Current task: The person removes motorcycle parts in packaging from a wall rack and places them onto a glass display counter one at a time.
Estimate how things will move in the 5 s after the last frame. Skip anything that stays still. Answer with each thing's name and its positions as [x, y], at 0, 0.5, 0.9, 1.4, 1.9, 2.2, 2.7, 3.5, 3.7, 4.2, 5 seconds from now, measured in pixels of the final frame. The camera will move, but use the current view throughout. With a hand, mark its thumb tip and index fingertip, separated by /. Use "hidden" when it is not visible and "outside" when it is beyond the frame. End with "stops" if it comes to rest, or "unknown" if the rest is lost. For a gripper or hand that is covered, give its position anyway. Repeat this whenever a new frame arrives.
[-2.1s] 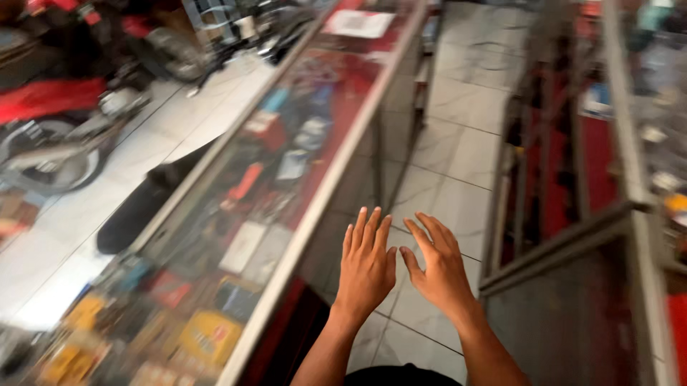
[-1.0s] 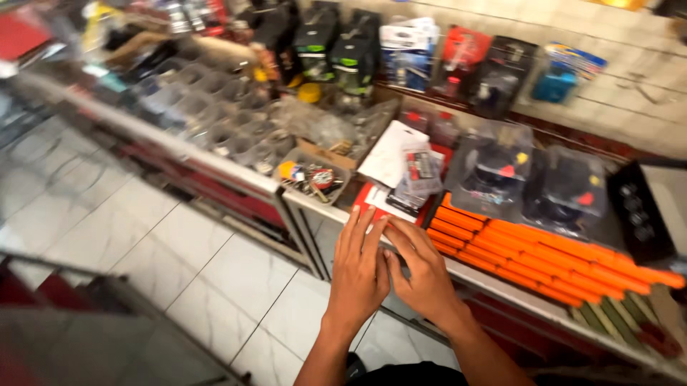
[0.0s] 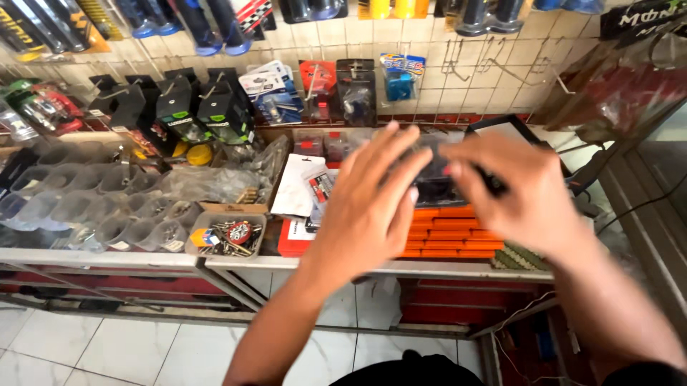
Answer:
light blue part in SPEED packet: [400, 78] [414, 74] [408, 77] [404, 82] [403, 82] [404, 88] [403, 91] [398, 86] [398, 83] [404, 88] [371, 183]
left hand: [408, 191]/[425, 152] [414, 66]/[407, 41] [411, 41]/[409, 51] [404, 50]/[407, 67] [397, 42]/[412, 58] [408, 48]/[408, 51] [406, 47]/[396, 47] [403, 47]/[403, 57] [402, 44]/[406, 51] [402, 41]/[410, 60] [387, 197]/[375, 179]
right hand: [456, 169]/[444, 151] [446, 74]/[433, 63] [432, 83]/[428, 78] [421, 77]/[416, 66] [419, 71]/[416, 66] [423, 68]/[414, 64] [418, 70]/[417, 68] [419, 46]/[418, 55] [420, 42]/[418, 53] [423, 42]/[421, 52] [394, 200]/[390, 161]

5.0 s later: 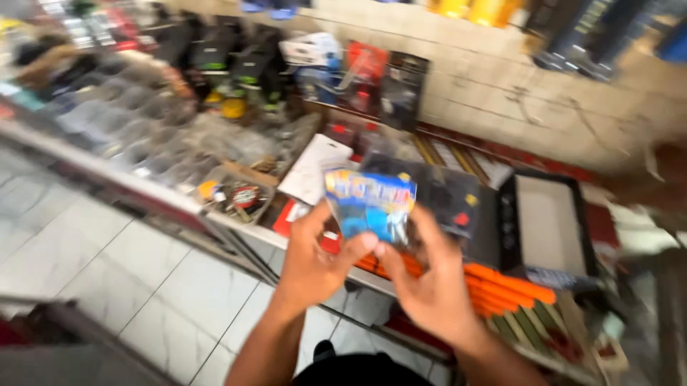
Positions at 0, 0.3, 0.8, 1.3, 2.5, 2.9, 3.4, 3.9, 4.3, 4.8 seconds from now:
light blue part in SPEED packet: [370, 209] [316, 269] outside outside hidden hidden hidden hidden hidden hidden
left hand: [372, 238]/[368, 212] [328, 291]/[318, 269] outside outside unknown
right hand: [377, 246]/[386, 201] [337, 294]/[333, 256] outside/[217, 384] outside unknown

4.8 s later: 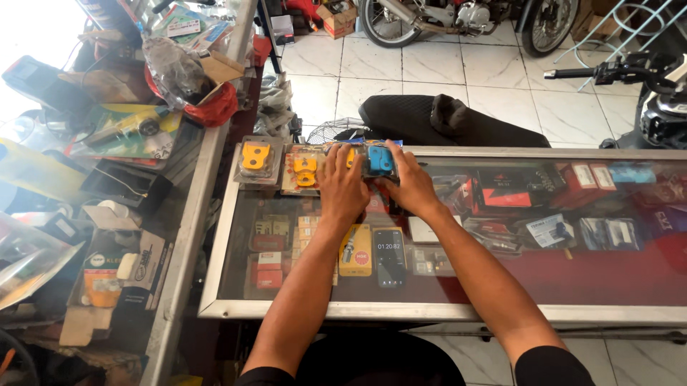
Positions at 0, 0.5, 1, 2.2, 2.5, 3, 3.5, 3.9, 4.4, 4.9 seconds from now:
left hand: [359, 181]/[361, 155] [403, 216]/[416, 184] [504, 313]/[539, 292] outside unknown
right hand: [377, 182]/[390, 140] [413, 215]/[428, 179] [515, 322]/[542, 300] outside unknown

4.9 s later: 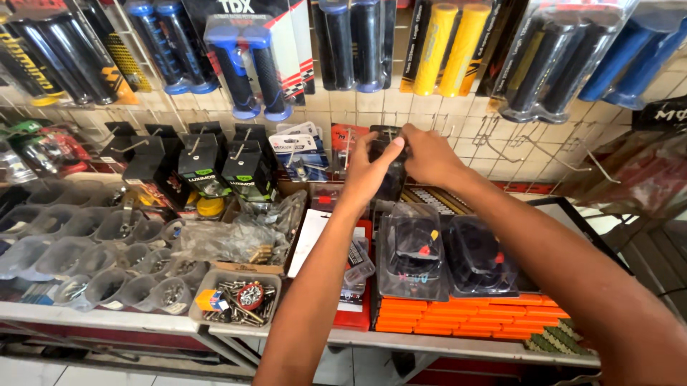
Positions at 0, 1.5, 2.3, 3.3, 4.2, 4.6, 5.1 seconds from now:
black blister pack with dark blue part: [389, 163] [311, 252] [264, 378] outside hidden hidden hidden
left hand: [397, 142]/[380, 134] [308, 267]/[308, 245] outside/[263, 380] outside unknown
right hand: [410, 156]/[406, 140] [315, 279]/[335, 210] outside/[267, 349] outside unknown

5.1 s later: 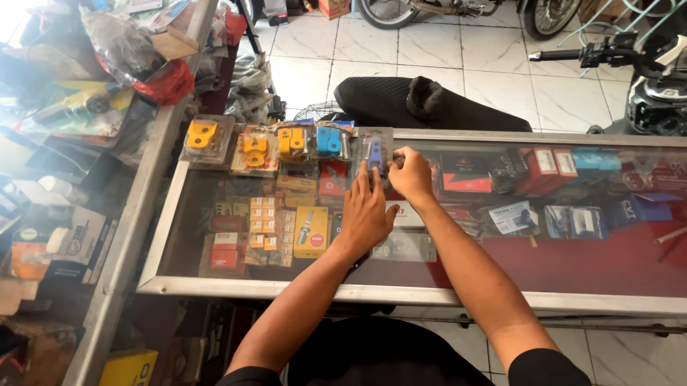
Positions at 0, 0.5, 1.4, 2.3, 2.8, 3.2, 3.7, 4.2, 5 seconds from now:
left hand: [396, 209]/[373, 169] [392, 207]/[368, 168] [395, 226]/[393, 184] outside outside outside unknown
right hand: [390, 164]/[395, 156] [387, 166]/[391, 155] [401, 207]/[408, 188] outside outside outside unknown

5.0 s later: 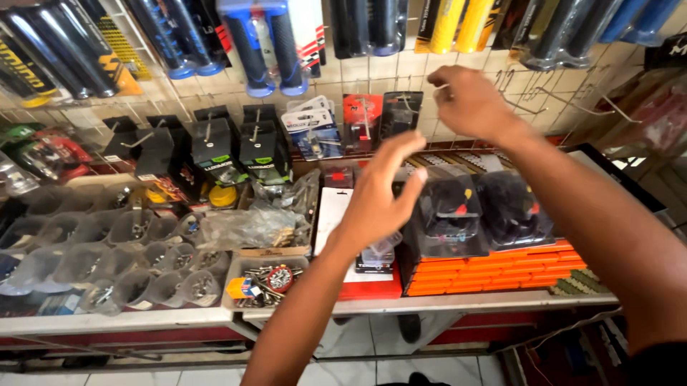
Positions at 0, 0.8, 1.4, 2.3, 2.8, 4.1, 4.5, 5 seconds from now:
black blister pack with dark blue part: [399, 118] [403, 116] [416, 140] [383, 180] [329, 250] outside outside hidden
left hand: [420, 174]/[420, 141] [423, 109]/[414, 97] [419, 105]/[417, 104] [365, 239]/[364, 223] [332, 290]/[330, 279] outside outside unknown
right hand: [438, 96]/[431, 80] [414, 112]/[421, 93] [434, 106]/[436, 106] [423, 141]/[407, 121] [339, 218]/[324, 203] outside outside outside

